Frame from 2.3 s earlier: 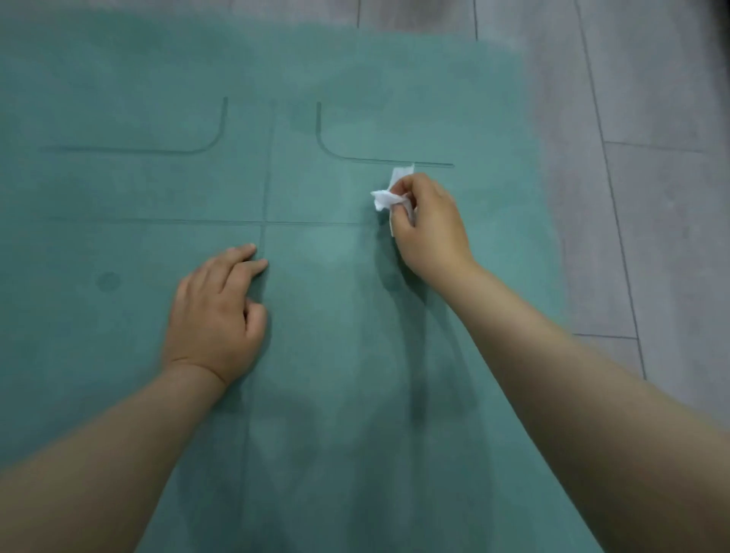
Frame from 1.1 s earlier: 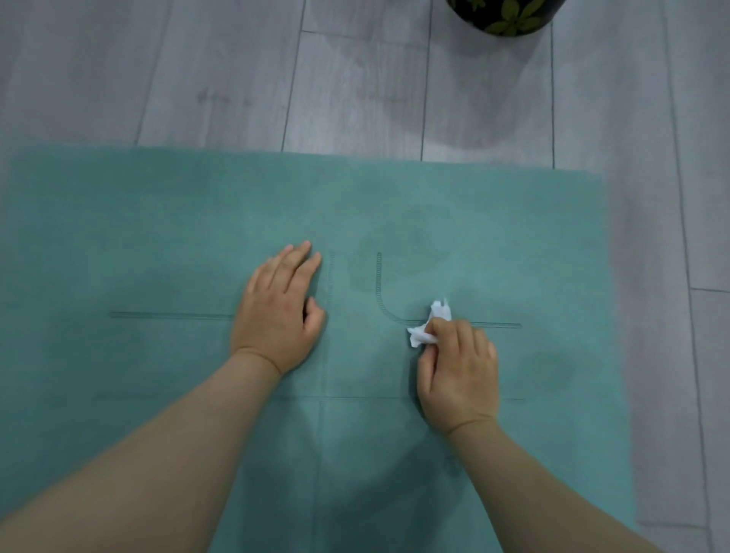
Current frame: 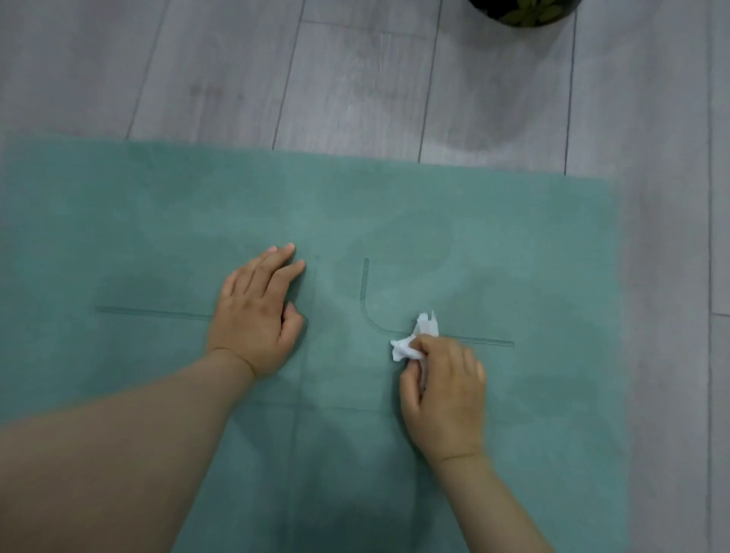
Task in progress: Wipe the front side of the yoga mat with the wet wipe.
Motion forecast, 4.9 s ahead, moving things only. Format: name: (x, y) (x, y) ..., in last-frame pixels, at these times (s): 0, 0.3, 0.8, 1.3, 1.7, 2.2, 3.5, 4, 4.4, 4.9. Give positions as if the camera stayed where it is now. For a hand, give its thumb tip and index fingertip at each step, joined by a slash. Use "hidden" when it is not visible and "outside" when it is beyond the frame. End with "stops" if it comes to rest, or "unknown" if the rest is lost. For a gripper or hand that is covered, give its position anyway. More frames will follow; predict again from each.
white wet wipe: (416, 339) (318, 359) (580, 410) (616, 458) (497, 372) (335, 371) (568, 305) (444, 267) (307, 271) (335, 256)
right hand: (418, 363)/(415, 346) (314, 383)/(316, 380) (569, 420)/(568, 423) (603, 469)/(605, 470) (493, 400)/(494, 391) (353, 390)/(342, 380) (569, 325)/(578, 316) (450, 282)/(454, 278) (315, 292)/(311, 284) (350, 272)/(348, 265)

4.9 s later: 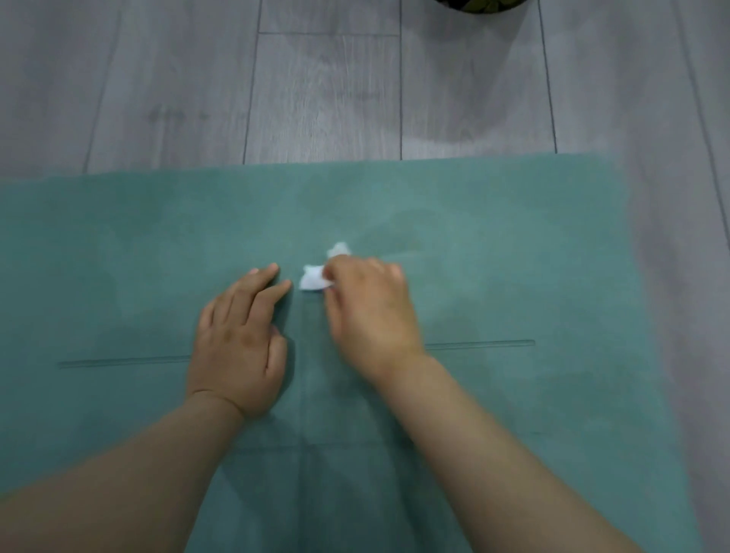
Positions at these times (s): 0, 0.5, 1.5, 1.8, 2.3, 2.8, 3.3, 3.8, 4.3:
white wet wipe: (324, 269) (450, 209) (604, 190) (263, 206) (423, 139) (617, 183) (312, 176) (331, 144) (350, 214)
right hand: (343, 285)/(339, 278) (456, 224)/(460, 216) (620, 206)/(622, 203) (289, 219)/(277, 207) (435, 153)/(437, 146) (616, 199)/(619, 202) (326, 183)/(324, 182) (347, 146)/(345, 144) (367, 216)/(367, 213)

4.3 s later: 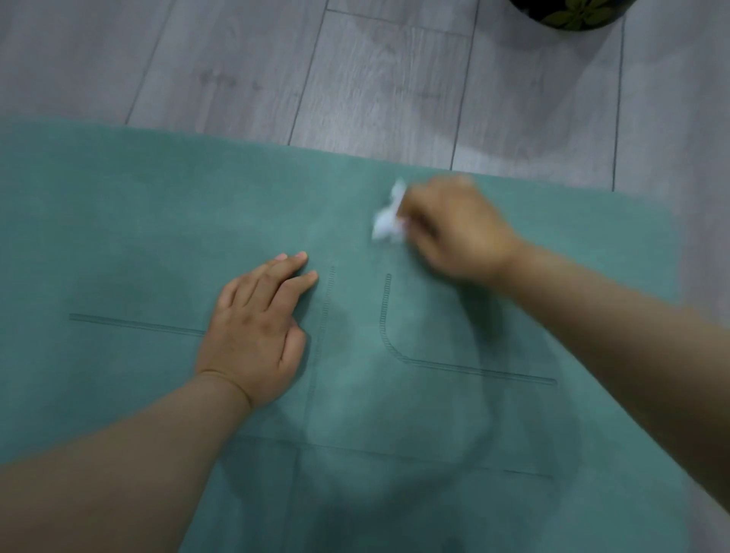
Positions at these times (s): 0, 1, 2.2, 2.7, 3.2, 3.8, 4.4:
white wet wipe: (390, 216) (429, 317) (553, 178) (524, 322) (534, 506) (589, 488) (670, 523)
right hand: (408, 222)/(408, 218) (439, 314)/(436, 323) (572, 182)/(569, 170) (535, 326)/(529, 332) (551, 497)/(535, 493) (586, 506)/(584, 483) (665, 544)/(658, 528)

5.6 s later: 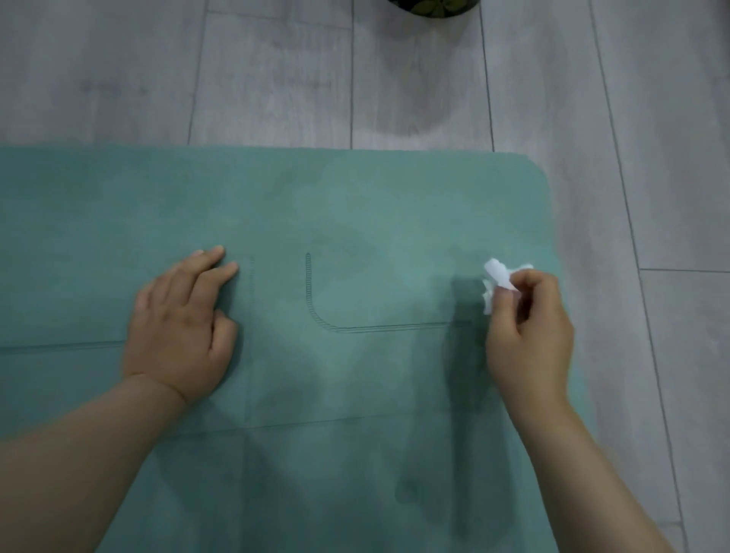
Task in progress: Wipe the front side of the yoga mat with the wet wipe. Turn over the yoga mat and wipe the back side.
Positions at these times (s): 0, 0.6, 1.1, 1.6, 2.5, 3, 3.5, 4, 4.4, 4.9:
white wet wipe: (502, 279) (246, 193) (274, 249) (275, 251) (266, 262) (129, 475) (122, 480) outside outside outside
green yoga mat: (279, 371) (279, 371) (279, 371) (279, 371) (282, 396) (288, 427) (234, 496) (266, 523) outside outside
left hand: (221, 315)/(227, 270) (223, 319)/(231, 270) (219, 321)/(234, 282) (66, 176)/(47, 137) (41, 276)/(36, 245) (44, 270)/(31, 223) outside outside outside outside
right hand: (507, 287)/(507, 287) (250, 207)/(253, 202) (272, 267)/(277, 254) (273, 265)/(281, 255) (269, 278)/(278, 272) (108, 509)/(125, 486) (102, 507)/(128, 488) (102, 502)/(155, 487) outside outside

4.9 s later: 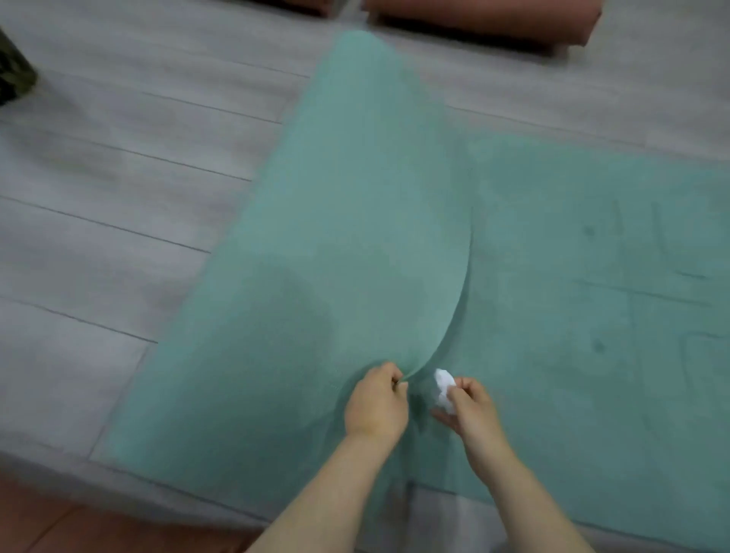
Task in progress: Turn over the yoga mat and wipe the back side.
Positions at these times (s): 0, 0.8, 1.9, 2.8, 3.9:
white wet wipe: (445, 389) hidden (486, 461) (421, 427) (404, 393)
green yoga mat: (439, 296) (558, 320) (643, 328) (569, 316) (441, 278)
left hand: (400, 380)/(395, 389) (717, 466)/(678, 429) (452, 394)/(454, 367) (366, 370)/(363, 372) (235, 380)/(211, 324)
right hand: (444, 389)/(448, 397) outside/(726, 514) (467, 469)/(481, 413) (407, 419)/(422, 369) (399, 385)/(405, 355)

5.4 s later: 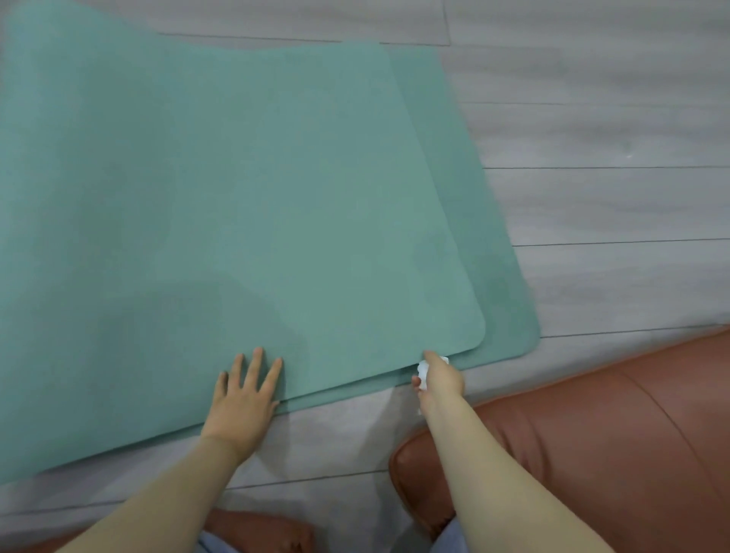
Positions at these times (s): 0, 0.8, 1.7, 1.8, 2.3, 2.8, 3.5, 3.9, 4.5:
white wet wipe: (425, 372) (493, 373) hidden hidden hidden hidden (111, 429) (86, 369) (49, 283)
green yoga mat: (251, 222) (280, 222) (272, 224) (268, 222) (288, 230) (246, 252) (147, 258) (116, 279) (135, 265)
left hand: (261, 434)/(265, 384) (312, 428)/(340, 385) (94, 314)/(38, 278) (111, 335)/(49, 292) (119, 341)/(73, 302) (112, 341)/(73, 304) (25, 335)/(29, 312) (15, 335)/(31, 311) (21, 298)/(29, 260)
right hand: (423, 356)/(427, 362) (495, 365)/(494, 358) (271, 360)/(270, 320) (272, 360)/(272, 319) (273, 362)/(273, 338) (227, 370)/(233, 336) (123, 427)/(131, 379) (79, 394)/(108, 377) (51, 279)/(55, 273)

